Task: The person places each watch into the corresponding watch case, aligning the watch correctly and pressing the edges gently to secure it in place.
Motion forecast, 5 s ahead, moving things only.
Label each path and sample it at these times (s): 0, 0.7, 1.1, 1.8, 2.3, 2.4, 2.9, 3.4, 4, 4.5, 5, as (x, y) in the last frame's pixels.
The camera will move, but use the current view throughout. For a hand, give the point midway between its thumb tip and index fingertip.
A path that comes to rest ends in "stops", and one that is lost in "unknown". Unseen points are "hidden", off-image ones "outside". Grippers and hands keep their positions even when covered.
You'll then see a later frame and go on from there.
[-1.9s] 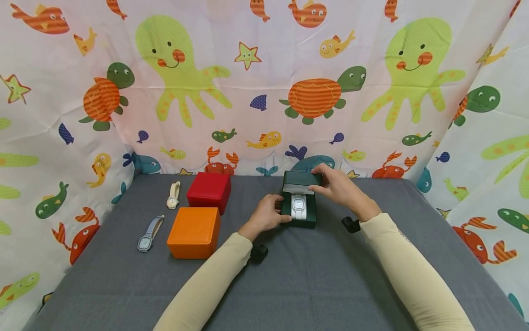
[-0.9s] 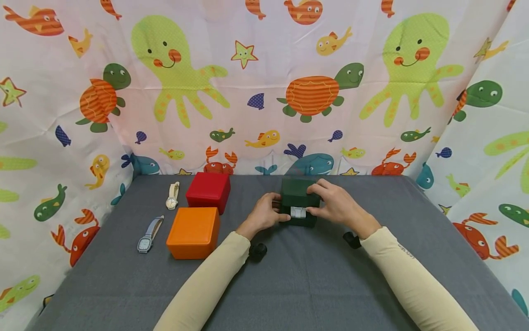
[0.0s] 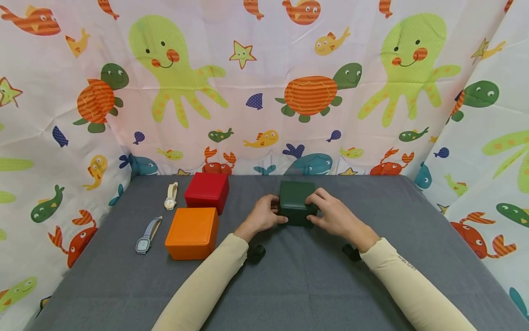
dark green watch box: (298, 202) (298, 202) (299, 202) (317, 196) (329, 186) stops
left hand: (286, 208) (285, 205) (285, 204) (304, 197) (316, 188) (316, 186) (317, 182) (317, 191) (305, 209) (284, 216) (267, 217)
right hand: (308, 211) (314, 204) (314, 205) (333, 198) (344, 187) (344, 185) (344, 181) (346, 190) (325, 200) (299, 206) (283, 208)

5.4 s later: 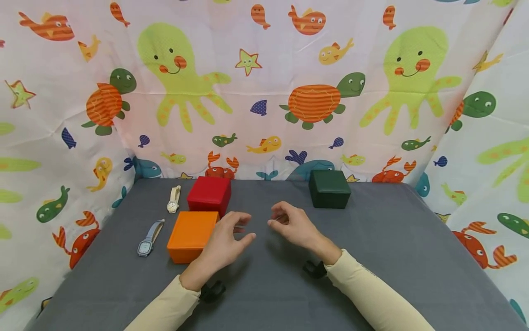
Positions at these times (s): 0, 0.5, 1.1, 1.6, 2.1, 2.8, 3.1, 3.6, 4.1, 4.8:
orange watch box: (192, 236) (192, 236) (192, 236) (195, 237) (193, 238) (205, 237) (220, 235) (244, 230) (258, 228) (265, 225)
left hand: (256, 226) (236, 223) (210, 228) (196, 234) (191, 237) (203, 236) (217, 235) (240, 230) (254, 227) (260, 224)
right hand: (272, 216) (255, 220) (230, 225) (215, 231) (212, 236) (223, 235) (237, 234) (259, 229) (272, 226) (278, 224)

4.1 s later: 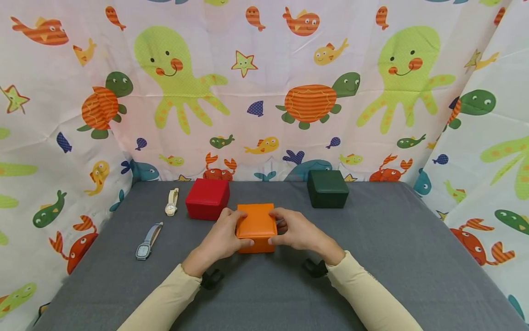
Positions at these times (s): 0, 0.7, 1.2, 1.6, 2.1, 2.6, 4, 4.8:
orange watch box: (256, 228) (262, 225) (262, 224) (261, 222) (262, 223) (264, 222) (263, 221) (262, 218)

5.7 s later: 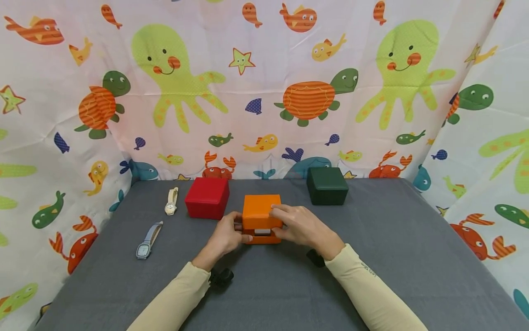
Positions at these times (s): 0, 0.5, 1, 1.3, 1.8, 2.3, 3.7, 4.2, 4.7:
left hand: (251, 226) (251, 226) (252, 226) (252, 227) (253, 226) (253, 226) (248, 218) (232, 218) (211, 219)
right hand: (273, 224) (274, 214) (273, 202) (274, 196) (275, 183) (274, 180) (285, 192) (274, 208) (269, 215)

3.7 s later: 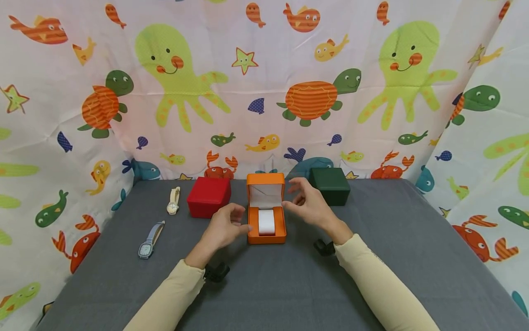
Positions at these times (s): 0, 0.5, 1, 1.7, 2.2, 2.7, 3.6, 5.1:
blue-gray wristwatch: (149, 243) (149, 243) (149, 243) (149, 243) (149, 243) (149, 243) (155, 240) (195, 232)
left hand: (250, 218) (234, 218) (213, 218) (189, 222) (178, 226) (170, 232) (164, 237) (200, 229)
right hand: (287, 192) (276, 208) (271, 215) stops

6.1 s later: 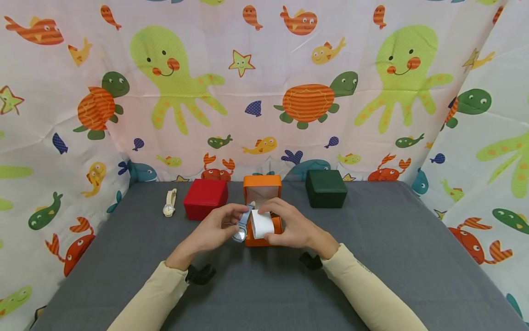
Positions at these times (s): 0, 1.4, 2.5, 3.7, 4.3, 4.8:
blue-gray wristwatch: (241, 227) (250, 230) (254, 222) (254, 220) (253, 225) (253, 227)
left hand: (246, 219) (253, 217) (259, 225) stops

